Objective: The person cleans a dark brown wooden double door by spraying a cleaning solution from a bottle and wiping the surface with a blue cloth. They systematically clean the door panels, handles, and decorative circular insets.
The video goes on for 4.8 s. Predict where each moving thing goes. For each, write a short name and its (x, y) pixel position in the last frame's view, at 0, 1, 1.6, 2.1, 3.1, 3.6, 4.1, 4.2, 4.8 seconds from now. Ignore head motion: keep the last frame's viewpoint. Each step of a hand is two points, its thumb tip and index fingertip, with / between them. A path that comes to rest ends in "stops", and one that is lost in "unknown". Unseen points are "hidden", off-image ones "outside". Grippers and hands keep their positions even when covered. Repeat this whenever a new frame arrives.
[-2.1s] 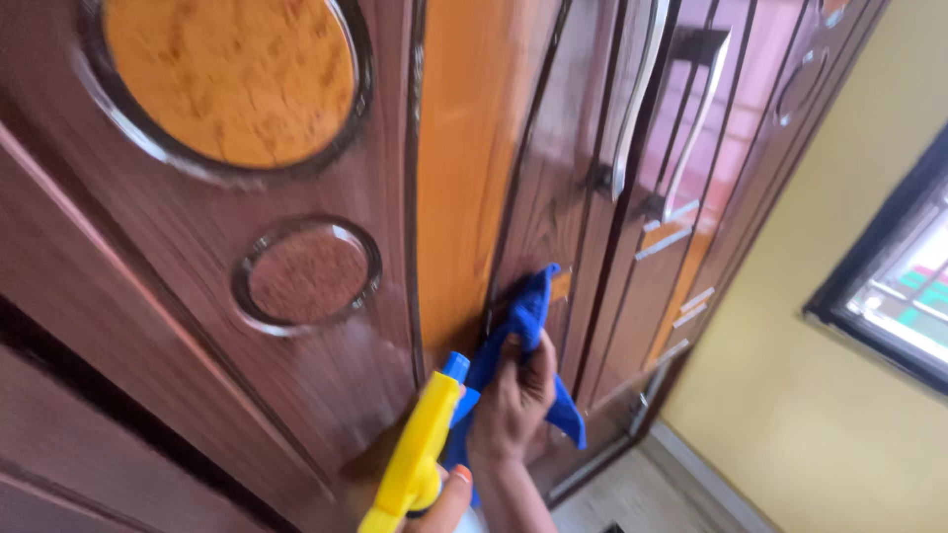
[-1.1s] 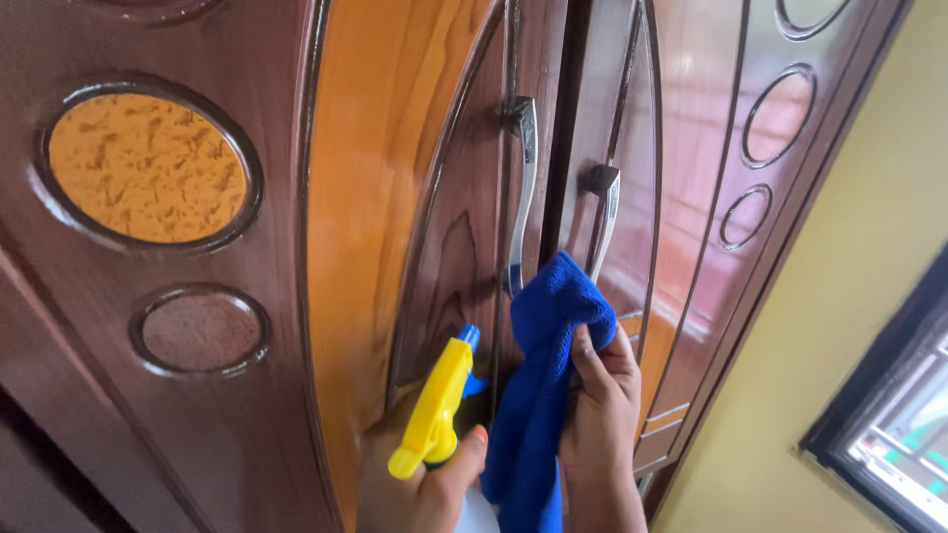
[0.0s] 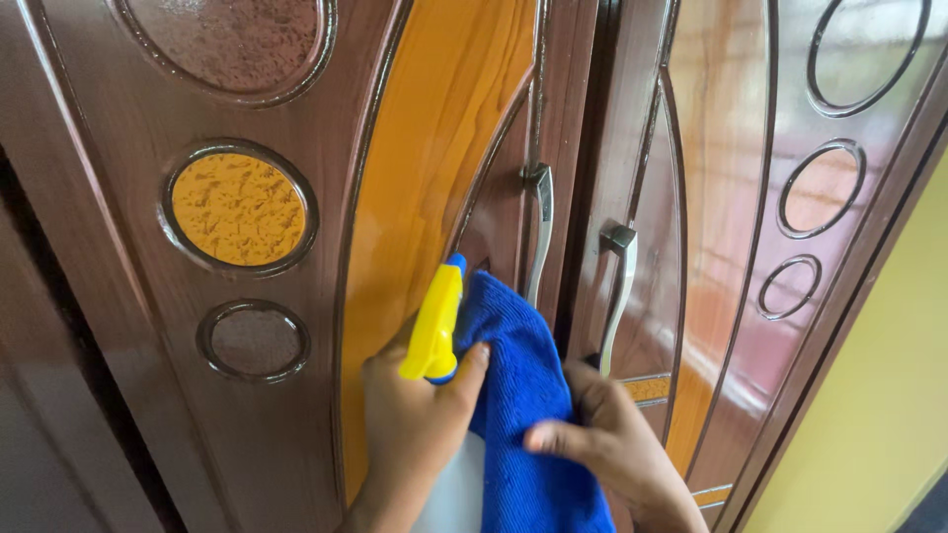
white spray bottle with yellow nozzle: (443, 422) (389, 412) (431, 379) (482, 369) (478, 364) (463, 365) (471, 328) (471, 304) (492, 195)
blue microfiber cloth: (521, 400) (528, 355) (542, 317) (596, 295) (580, 371) (553, 370) (597, 331) (578, 317) (581, 228)
left hand: (484, 344)/(458, 303) (440, 329)/(406, 302) (498, 333)/(483, 312) (550, 329)/(540, 297) (568, 301)/(544, 293) (557, 310)/(536, 289) (557, 271)/(540, 267) (554, 254)/(536, 252) (541, 220)/(528, 217)
right hand: (528, 434)/(522, 389) (616, 233)/(596, 226) (625, 200)/(591, 195) (704, 184)/(666, 171) (661, 303)/(693, 234) (628, 346)/(588, 274) (669, 265)/(604, 244) (637, 311)/(602, 233) (543, 273)/(581, 182)

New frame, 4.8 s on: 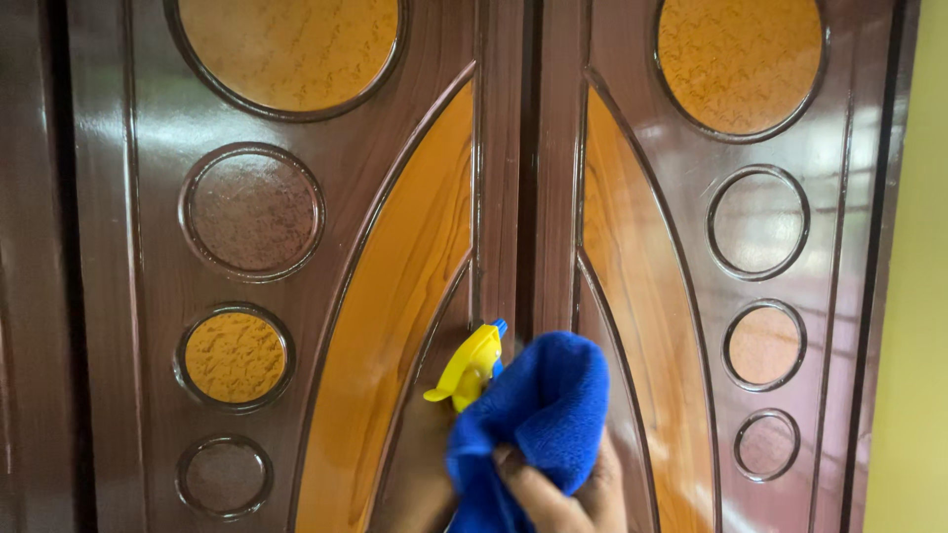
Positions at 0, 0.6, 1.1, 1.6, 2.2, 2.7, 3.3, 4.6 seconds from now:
white spray bottle with yellow nozzle: (467, 392) (434, 313) (497, 231) (549, 190) (626, 42) outside outside outside
blue microfiber cloth: (539, 422) (578, 289) (591, 199) (623, 158) outside outside outside outside
left hand: (507, 414)/(497, 411) (501, 212)/(498, 195) (557, 95)/(543, 109) (641, 43)/(604, 49) outside outside outside outside
right hand: (508, 464)/(538, 382) (532, 246)/(564, 233) (544, 151)/(608, 80) (596, 78)/(630, 46) outside outside outside outside

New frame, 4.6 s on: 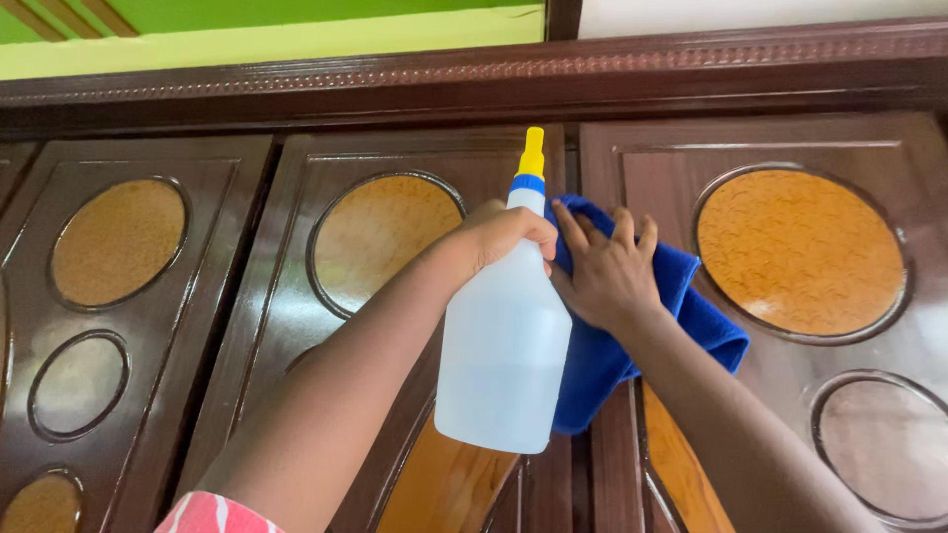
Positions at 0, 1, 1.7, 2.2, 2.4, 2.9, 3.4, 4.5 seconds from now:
white spray bottle with yellow nozzle: (508, 311) (496, 284) (494, 291) (496, 298) (494, 309) (507, 336) (512, 363) (471, 381)
blue microfiber cloth: (634, 314) (613, 192) (622, 188) (609, 209) (604, 221) (615, 249) (616, 271) (601, 336)
left hand: (545, 242)/(545, 253) (525, 215)/(524, 223) (523, 221)/(522, 233) (524, 229)/(522, 240) (524, 239)/(521, 250) (539, 264)/(535, 276) (546, 293)/(539, 306) (506, 311)/(498, 321)
right hand: (542, 267)/(562, 202) (537, 158)/(557, 103) (545, 140)/(568, 112) (540, 158)/(558, 148) (535, 175)/(555, 161) (538, 203)/(562, 179) (535, 233)/(558, 199) (529, 278)/(552, 246)

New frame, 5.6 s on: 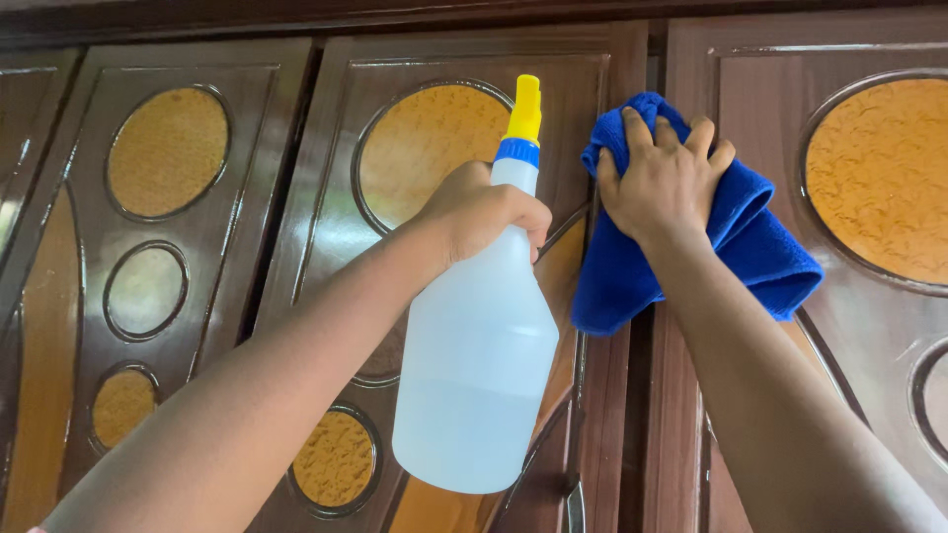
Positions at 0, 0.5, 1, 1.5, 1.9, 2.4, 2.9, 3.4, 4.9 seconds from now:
white spray bottle with yellow nozzle: (484, 314) (481, 347) (479, 369) (469, 400) (456, 424) (417, 442) (383, 454) (352, 486) outside
blue microfiber cloth: (684, 222) (672, 270) (643, 331) (637, 373) (592, 388) (562, 429) (535, 456) (502, 511) outside
left hand: (532, 227)/(529, 238) (532, 262)/(528, 271) (528, 288)/(523, 299) (520, 326)/(507, 330) (508, 351)/(498, 354) (472, 367)/(469, 375) (439, 387)/(434, 394) (411, 421)/(410, 425) outside
right hand: (603, 155)/(633, 109) (581, 217)/(632, 155) (561, 301)/(606, 216) (584, 374)/(591, 258) (559, 370)/(575, 276) (541, 403)/(555, 308) (516, 426)/(534, 328) (499, 462)/(528, 376) outside

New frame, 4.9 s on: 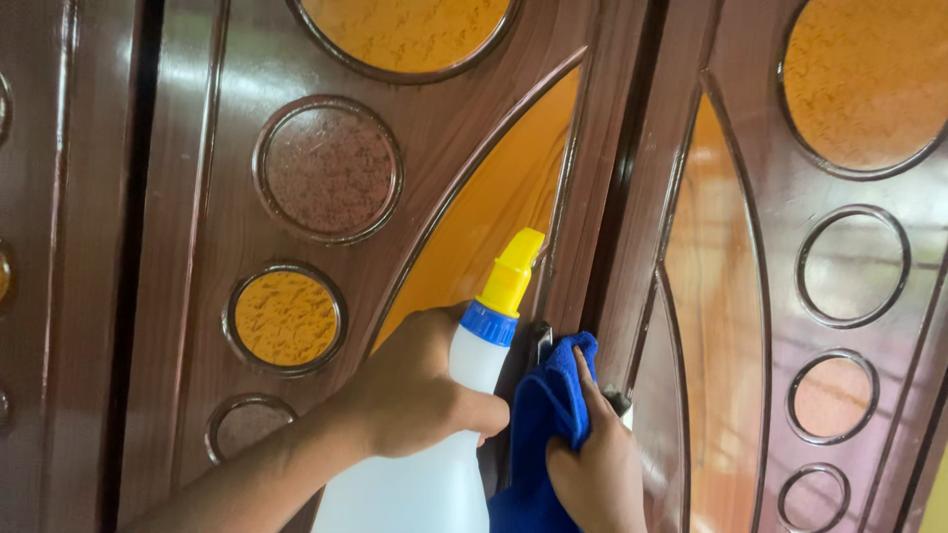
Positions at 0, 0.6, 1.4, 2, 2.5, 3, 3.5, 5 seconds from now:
white spray bottle with yellow nozzle: (444, 429) (392, 519) outside outside outside outside outside outside
blue microfiber cloth: (545, 429) (515, 508) outside outside outside outside outside outside
left hand: (493, 417)/(497, 378) (434, 496)/(471, 404) outside/(370, 521) outside outside outside outside outside
right hand: (563, 436)/(582, 346) (530, 511)/(550, 404) outside/(500, 502) outside outside outside/(513, 530) outside outside

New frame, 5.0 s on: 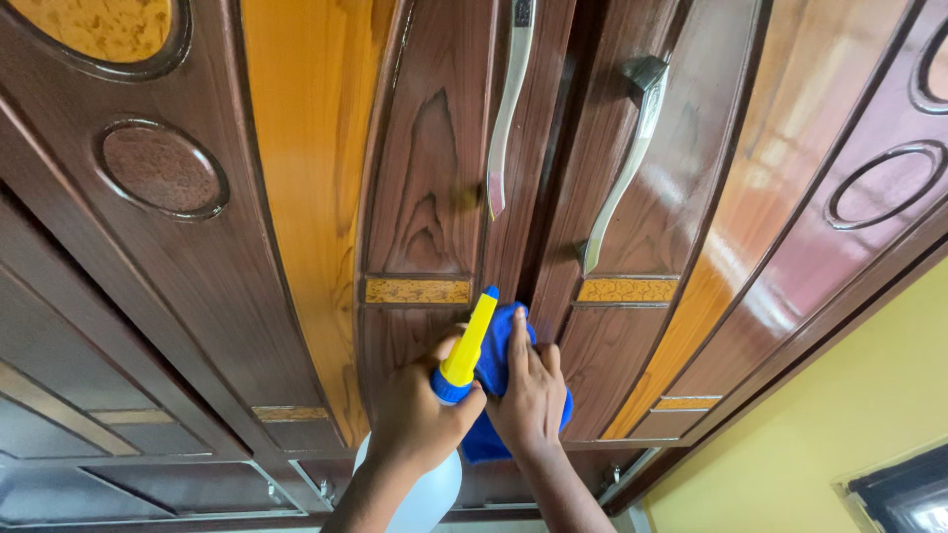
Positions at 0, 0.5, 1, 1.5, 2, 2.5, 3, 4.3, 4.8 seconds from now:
white spray bottle with yellow nozzle: (427, 437) (418, 437) (415, 438) (401, 441) (382, 447) (385, 459) (393, 470) (470, 504) (481, 517)
blue microfiber cloth: (507, 381) (527, 310) (529, 315) (518, 336) (507, 361) (508, 389) (512, 412) (543, 451) (550, 471)
left hand: (477, 382)/(469, 327) (464, 383)/(457, 332) (462, 380)/(453, 332) (448, 383)/(443, 328) (434, 392)/(434, 333) (438, 406)/(440, 344) (447, 420)/(444, 352) (514, 455)/(511, 388) (522, 473)/(520, 413)
right hand: (481, 385)/(528, 309) (514, 324)/(537, 250) (514, 329)/(533, 256) (506, 347)/(517, 279) (497, 372)/(513, 307) (498, 396)/(507, 331) (509, 427)/(513, 360) (544, 481)/(550, 406) (557, 489)/(551, 424)

